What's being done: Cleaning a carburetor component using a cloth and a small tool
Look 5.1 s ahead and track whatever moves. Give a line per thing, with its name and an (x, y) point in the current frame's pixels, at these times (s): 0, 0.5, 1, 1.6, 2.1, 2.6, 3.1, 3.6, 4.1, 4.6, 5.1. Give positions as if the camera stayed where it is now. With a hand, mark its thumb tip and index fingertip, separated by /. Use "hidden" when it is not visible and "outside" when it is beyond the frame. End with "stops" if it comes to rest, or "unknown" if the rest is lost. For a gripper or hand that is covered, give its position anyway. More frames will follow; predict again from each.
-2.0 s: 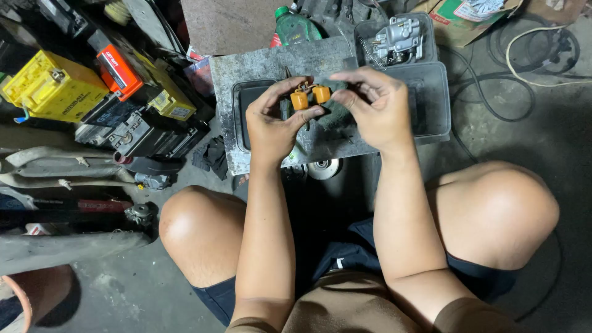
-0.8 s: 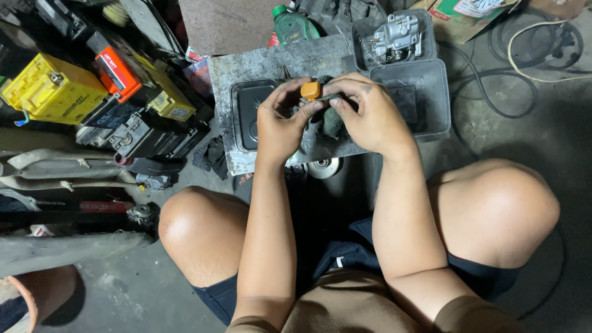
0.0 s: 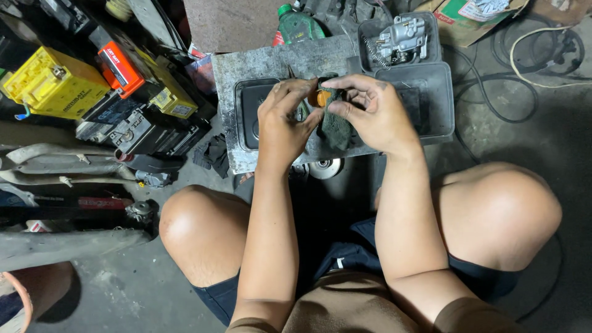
orange carburetor float: (321, 97) (309, 104) (314, 96) (318, 101) (321, 108) (322, 109) (319, 109) (321, 101) (323, 109) (313, 93) (316, 94)
dark green cloth: (335, 118) (322, 102) (329, 104) (333, 112) (338, 110) (341, 111) (338, 111) (342, 121) (346, 123) (334, 113) (337, 112)
left hand: (326, 107)/(316, 91) (324, 107)/(316, 89) (325, 102)/(315, 78) (328, 105)/(320, 84) (337, 111)/(330, 88) (338, 112)/(331, 89) (331, 119)/(326, 90) (335, 111)/(323, 84) (336, 121)/(329, 93) (330, 99)/(311, 77) (322, 109)/(309, 90)
right hand: (324, 109)/(328, 87) (319, 103)/(319, 89) (322, 99)/(320, 83) (329, 89)/(322, 83) (337, 100)/(333, 87) (339, 105)/(334, 90) (337, 109)/(331, 93) (341, 105)/(339, 87) (343, 98)/(344, 93) (334, 98)/(334, 80) (335, 96)/(330, 79)

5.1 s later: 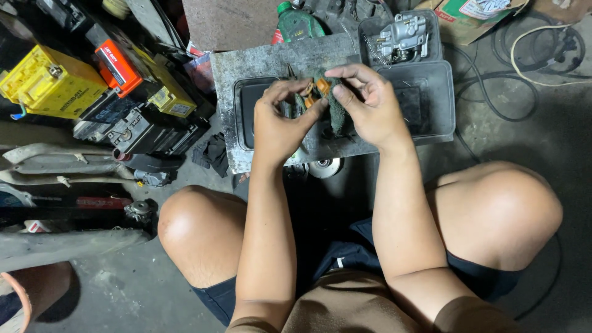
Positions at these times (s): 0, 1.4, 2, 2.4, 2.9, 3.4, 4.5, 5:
dark green cloth: (337, 109) (330, 92) (328, 92) (331, 93) (328, 90) (333, 96) (329, 97) (327, 92)
left hand: (321, 106)/(309, 88) (306, 97)/(315, 93) (315, 94)/(302, 91) (318, 97)/(300, 95) (329, 115)/(307, 94) (317, 106)/(299, 92) (323, 111)/(298, 94) (328, 116)/(298, 89)
right hand: (335, 94)/(330, 76) (331, 88)/(337, 72) (321, 90)/(318, 82) (323, 89)/(324, 86) (332, 92)/(333, 84) (323, 99)/(326, 85) (320, 93)/(323, 87) (329, 93)/(329, 89)

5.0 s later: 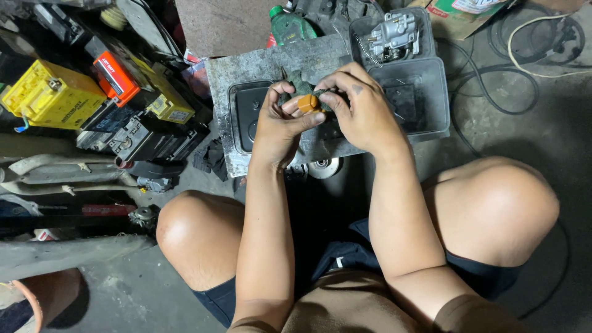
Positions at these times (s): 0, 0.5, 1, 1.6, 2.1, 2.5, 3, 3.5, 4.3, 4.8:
orange carburetor float: (307, 103) (294, 102) (291, 99) (297, 98) (290, 92) (270, 96) (275, 107) (284, 94) (310, 72) (338, 50)
dark green cloth: (319, 93) (327, 105) (313, 113) (322, 105) (324, 107) (317, 101) (315, 99) (321, 113) stops
left hand: (322, 117)/(292, 91) (303, 124)/(280, 80) (303, 113)/(270, 81) (306, 117)/(273, 78) (300, 109)/(262, 76) (274, 108)/(248, 74) (280, 127)/(254, 75) (294, 106)/(263, 70) (289, 100)/(259, 62) (263, 88)/(257, 77)
right hand: (321, 94)/(321, 90) (334, 90)/(337, 82) (294, 125)/(305, 82) (310, 116)/(323, 79) (309, 104)/(322, 69) (325, 101)/(324, 83) (322, 108)/(328, 91) (313, 83)/(306, 84) (331, 77)/(319, 83) (354, 60)/(347, 56)

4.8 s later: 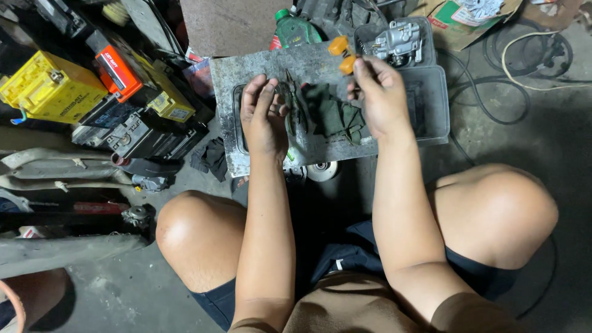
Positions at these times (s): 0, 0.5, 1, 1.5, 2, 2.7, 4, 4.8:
orange carburetor float: (343, 55) (374, 37) (362, 51) (358, 59) stops
toothbrush with green-tipped handle: (287, 151) (287, 151) (287, 151) (287, 151) (269, 137) (277, 116) (277, 119) (254, 121)
round black cap: hidden hidden hidden hidden hidden (251, 119) (240, 114) (239, 112)
left hand: (267, 90)/(261, 79) (269, 89)/(264, 82) (243, 97)/(241, 96) (250, 125)/(248, 115) (249, 127)/(250, 120) (267, 120)/(238, 109) (212, 111)/(241, 96) (214, 104)/(237, 91)
right hand: (357, 65)/(351, 61) (376, 47)/(386, 41) (362, 62)/(376, 51) (315, 106)/(319, 100) (283, 146)/(287, 128) (305, 123)/(300, 112) (301, 115)/(295, 115) (290, 125)/(286, 126)

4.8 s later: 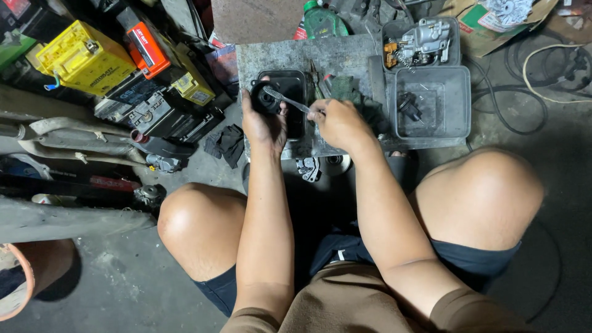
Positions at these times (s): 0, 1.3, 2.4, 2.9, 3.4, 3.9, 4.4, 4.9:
toothbrush with green-tipped handle: (294, 104) (293, 106) (293, 107) (292, 104) (291, 108) (293, 103) (292, 105) (286, 114)
left hand: (242, 88)/(265, 77) (237, 86)/(253, 82) (237, 89)/(256, 79) (241, 84)/(267, 73) (240, 85)/(268, 70) (243, 78)/(267, 66) (243, 82)/(261, 70) (244, 90)/(257, 73)
right hand: (315, 116)/(310, 117) (308, 116)/(302, 119) (311, 120)/(305, 126) (308, 117)/(304, 126) (306, 117)/(306, 129) (307, 114)/(303, 120) (308, 115)/(300, 119) (302, 126)/(295, 136)

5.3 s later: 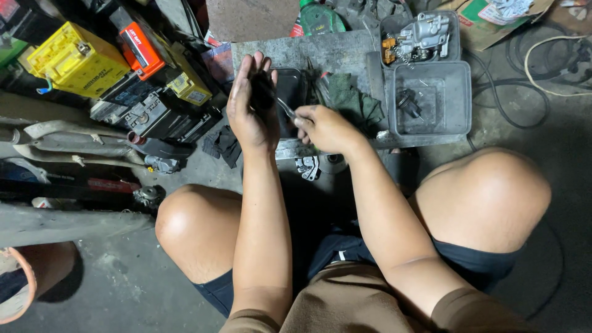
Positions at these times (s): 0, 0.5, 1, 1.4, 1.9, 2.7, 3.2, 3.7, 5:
toothbrush with green-tipped handle: (288, 111) (286, 110) (285, 105) (283, 125) (282, 108) (284, 120) (288, 106) (282, 109) (279, 107)
left hand: (247, 80)/(248, 57) (236, 80)/(246, 65) (234, 75)/(254, 66) (228, 80)/(240, 78) (238, 85)/(251, 60) (234, 77)/(250, 60) (243, 79)/(257, 61) (235, 85)/(251, 69) (225, 83)/(244, 67)
right hand: (303, 120)/(296, 130) (300, 123)/(299, 133) (297, 117)/(294, 126) (293, 131)/(287, 143) (295, 121)/(292, 124) (296, 131)/(296, 139) (300, 117)/(295, 115) (293, 120)/(290, 127) (301, 118)/(293, 121)

